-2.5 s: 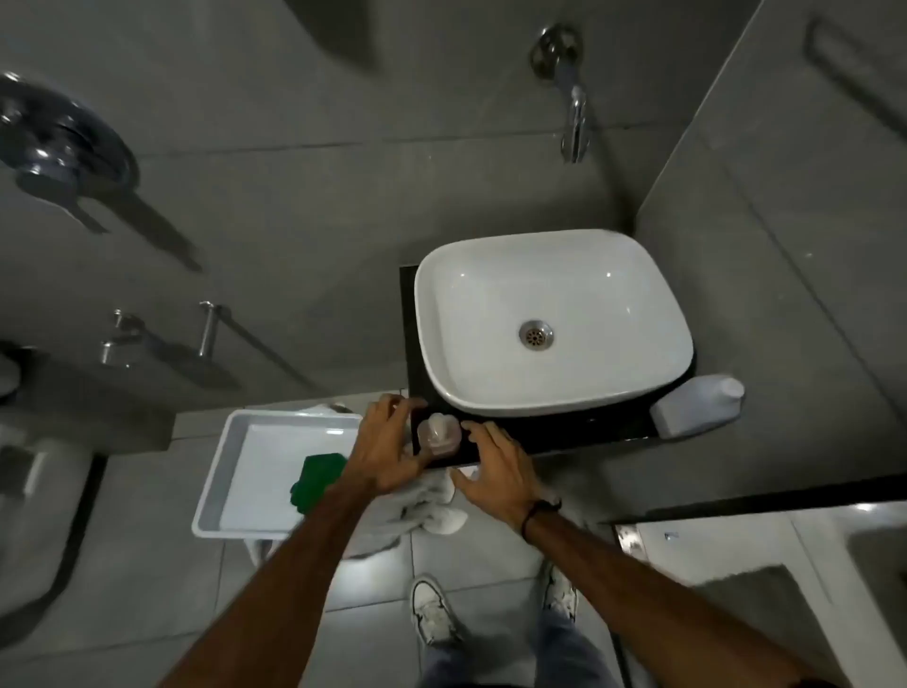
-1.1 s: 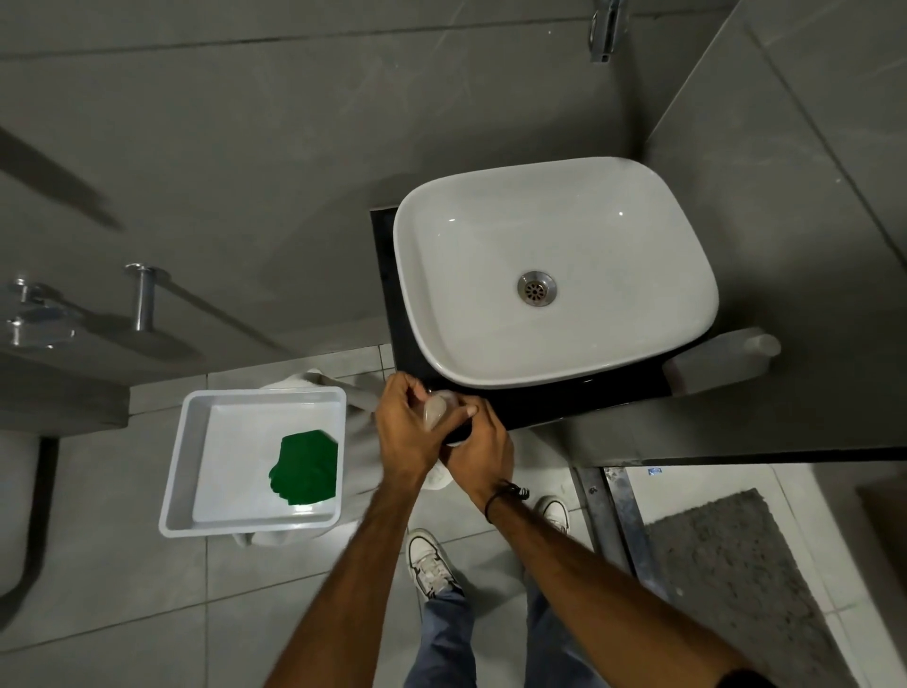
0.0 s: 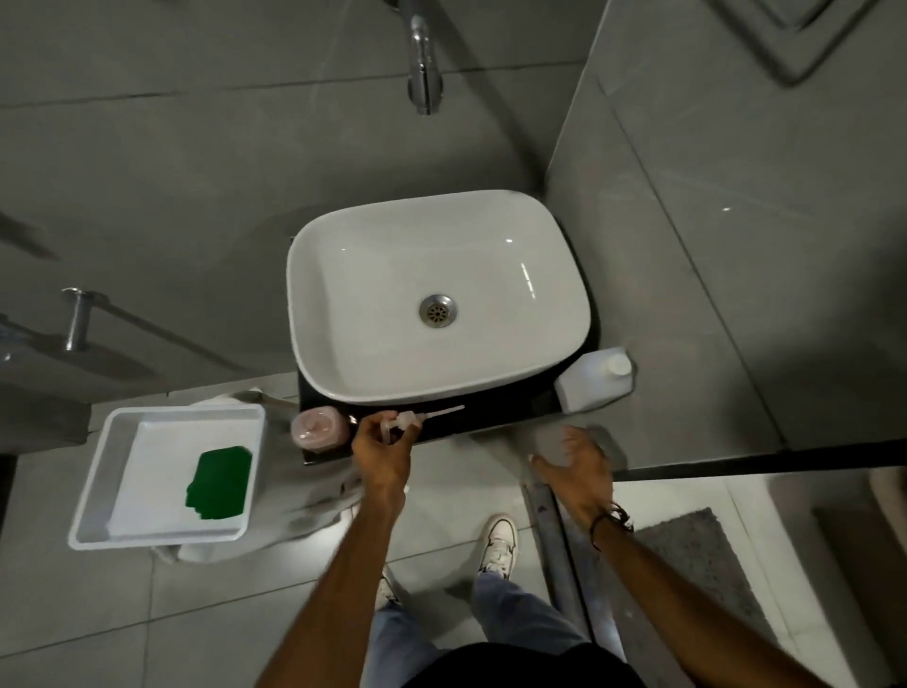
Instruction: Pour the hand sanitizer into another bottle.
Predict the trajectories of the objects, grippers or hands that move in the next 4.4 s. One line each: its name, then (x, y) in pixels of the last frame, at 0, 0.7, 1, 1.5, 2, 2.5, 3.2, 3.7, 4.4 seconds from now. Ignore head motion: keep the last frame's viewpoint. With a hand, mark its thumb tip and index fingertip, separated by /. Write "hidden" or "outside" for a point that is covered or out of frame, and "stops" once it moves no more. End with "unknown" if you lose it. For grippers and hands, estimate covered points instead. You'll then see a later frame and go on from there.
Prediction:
white pump head with tube: (407, 420) (423, 414) (437, 415) stops
large white hand sanitizer bottle: (594, 382) (589, 379) (567, 422) (562, 450) (551, 447) (552, 452) (578, 477) (511, 472) (385, 454)
white screw cap: (619, 366) (608, 364) (553, 412) (546, 423) (538, 434) (520, 418) (502, 402) (497, 407) (497, 407)
left hand: (418, 421)/(397, 417) (420, 437)/(395, 426) (555, 423)/(547, 396) (555, 424)/(525, 430) (550, 444)/(517, 433) (543, 443)/(538, 427) (494, 424)/(511, 400) (426, 492)/(431, 470) (318, 458)/(302, 417)
right hand: (530, 458)/(558, 437) (567, 398)/(606, 383) (551, 456)/(572, 409) (555, 482)/(569, 429) (547, 483)/(556, 429) (554, 487)/(560, 434) (570, 507)/(592, 462) (501, 512)/(522, 468) (384, 492)/(394, 438)

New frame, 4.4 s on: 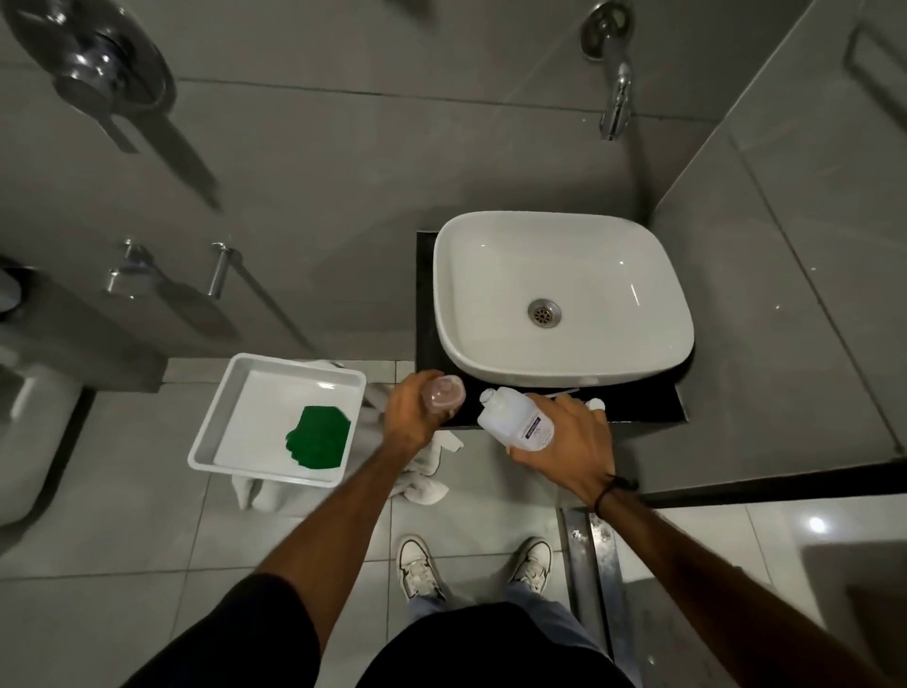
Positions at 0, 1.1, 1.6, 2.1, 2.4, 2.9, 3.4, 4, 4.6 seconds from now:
large white hand sanitizer bottle: (516, 420) (485, 401) (484, 399) (483, 398) (482, 397) (481, 395) (482, 394) (481, 394) (505, 400)
left hand: (452, 415)/(439, 378) (455, 408)/(434, 378) (457, 408)/(434, 378) (456, 408)/(435, 378) (456, 407)/(434, 378) (456, 407)/(435, 378) (455, 409)/(434, 380) (454, 409)/(434, 379) (437, 446)/(412, 418)
right hand: (516, 450)/(527, 406) (486, 431)/(495, 391) (484, 429)/(491, 371) (483, 428)/(490, 370) (482, 427)/(490, 369) (480, 424)/(488, 369) (482, 425)/(489, 368) (481, 425)/(488, 368) (503, 430)/(518, 396)

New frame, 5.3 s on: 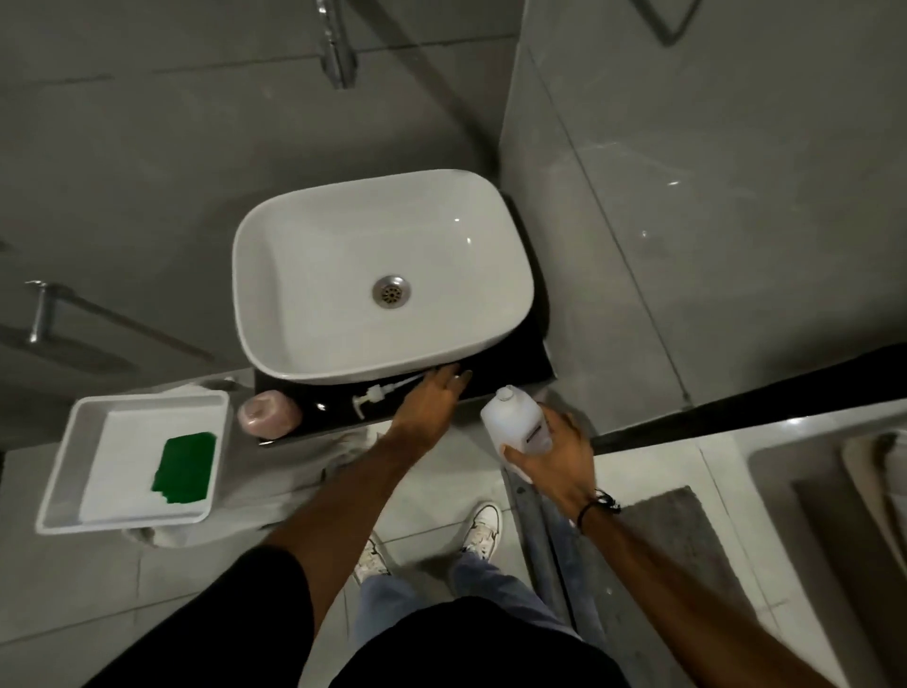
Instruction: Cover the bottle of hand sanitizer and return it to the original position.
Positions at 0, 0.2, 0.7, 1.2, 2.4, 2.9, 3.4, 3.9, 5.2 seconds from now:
small pink dispenser bottle: (269, 416) (269, 416) (269, 416) (269, 416) (269, 416) (269, 416) (269, 416) (275, 420) (281, 453)
white pump head with tube: (376, 394) (376, 394) (376, 394) (376, 394) (397, 393) (246, 411) (150, 395) (247, 402) (244, 445)
large white hand sanitizer bottle: (516, 423) (513, 424) (505, 421) (508, 421) (527, 358) stops
white screw cap: (458, 389) (465, 389) (471, 397) (478, 407) (538, 341) stops
left hand: (448, 397)/(464, 370) (462, 390)/(467, 382) (487, 406)/(486, 393) (493, 410)/(489, 379) (372, 434)/(385, 406) (271, 419)/(247, 394) (171, 406)/(150, 385) (255, 407)/(239, 398) (250, 460)/(265, 442)
right hand: (501, 453)/(532, 413) (503, 455)/(527, 412) (498, 453)/(511, 403) (504, 454)/(514, 408) (497, 378)/(549, 368) (442, 440)/(461, 434) (338, 453)/(354, 442) (241, 438)/(281, 396) (267, 485)/(300, 445)

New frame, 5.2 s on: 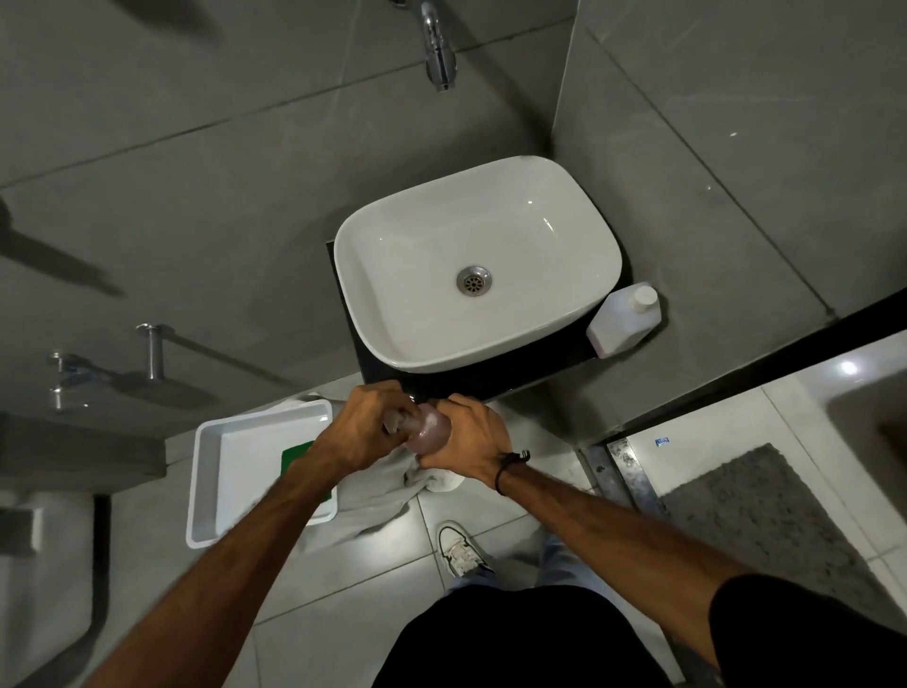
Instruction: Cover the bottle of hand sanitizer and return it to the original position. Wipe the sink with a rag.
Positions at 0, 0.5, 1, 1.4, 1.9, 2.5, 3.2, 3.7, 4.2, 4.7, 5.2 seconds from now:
small pink dispenser bottle: (428, 430) (425, 427) (423, 426) (426, 426) (425, 429) (397, 402) stops
white pump head with tube: (405, 421) (404, 421) (401, 418) (402, 416) (397, 421) (381, 393) stops
large white hand sanitizer bottle: (624, 321) (624, 321) (624, 321) (624, 321) (624, 321) (624, 321) (620, 318) (473, 434) (253, 504) (216, 494) (221, 491)
white screw cap: (645, 296) (645, 296) (645, 296) (645, 296) (645, 296) (645, 296) (640, 297) (460, 432) (220, 510) (190, 491) (192, 490)
left hand: (406, 438)/(416, 420) (391, 428)/(414, 418) (399, 429)/(402, 415) (409, 422)/(407, 409) (405, 437)/(415, 407) (382, 421)/(380, 391) (403, 430)/(364, 392) (509, 437)/(456, 423) (272, 494)/(219, 508) (236, 493)/(185, 508) (312, 476)/(286, 473)
right hand: (416, 462)/(434, 425) (420, 461)/(439, 427) (418, 459)/(430, 419) (419, 458)/(431, 417) (413, 460)/(429, 419) (465, 431)/(474, 400) (609, 341)/(647, 315) (495, 462)/(476, 411) (407, 486)/(428, 399) (409, 476)/(435, 403) (420, 471)/(434, 403)

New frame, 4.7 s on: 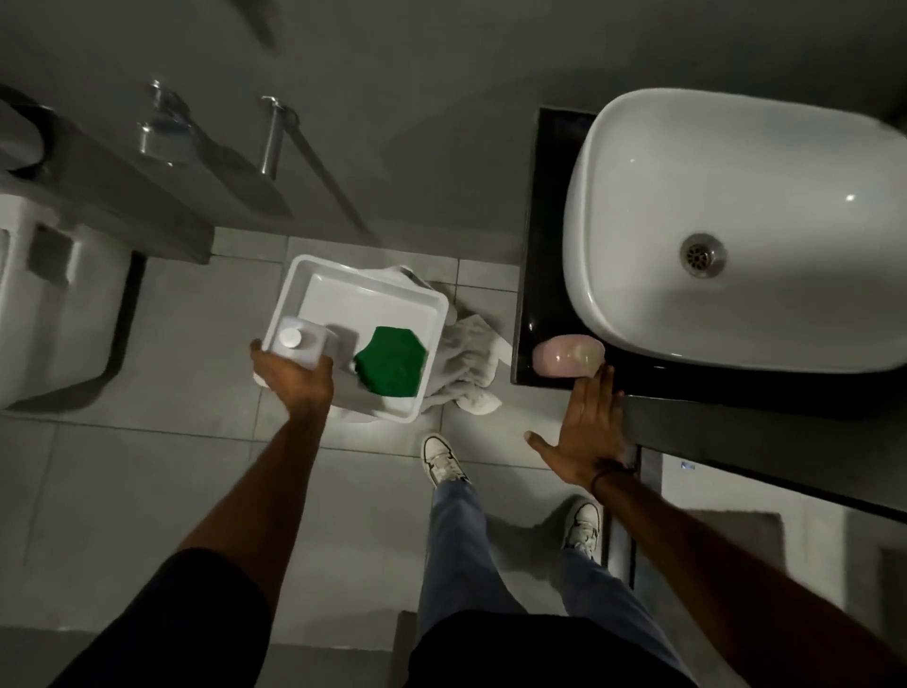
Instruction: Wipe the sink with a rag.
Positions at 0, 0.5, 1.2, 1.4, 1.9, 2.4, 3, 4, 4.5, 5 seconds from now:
small pink dispenser bottle: (565, 357) (565, 357) (565, 357) (565, 357) (565, 355) (492, 346) (523, 355) (574, 356) stops
white pump head with tube: (588, 356) (588, 356) (588, 356) (588, 356) (559, 345) (482, 344) (520, 349) (595, 354) stops
green rag: (390, 362) (399, 357) (603, 454) (693, 452) (811, 392) (636, 387) (625, 387) (693, 445) (508, 424) (398, 356)
left hand: (330, 358)/(272, 347) (402, 370)/(373, 351) (591, 466)/(585, 447) (585, 432)/(569, 414) (567, 381)/(559, 349) (508, 371)/(490, 335) (539, 383)/(524, 349) (610, 434)/(589, 418) (514, 417)/(471, 408) (379, 351)/(377, 334)
right hand: (524, 434)/(586, 373) (536, 434)/(586, 373) (594, 454)/(587, 441) (688, 454)/(684, 441) (832, 415)/(837, 369) (613, 420)/(633, 360) (644, 420)/(612, 368) (716, 460)/(690, 421) (597, 426)/(614, 372) (571, 438)/(616, 371)

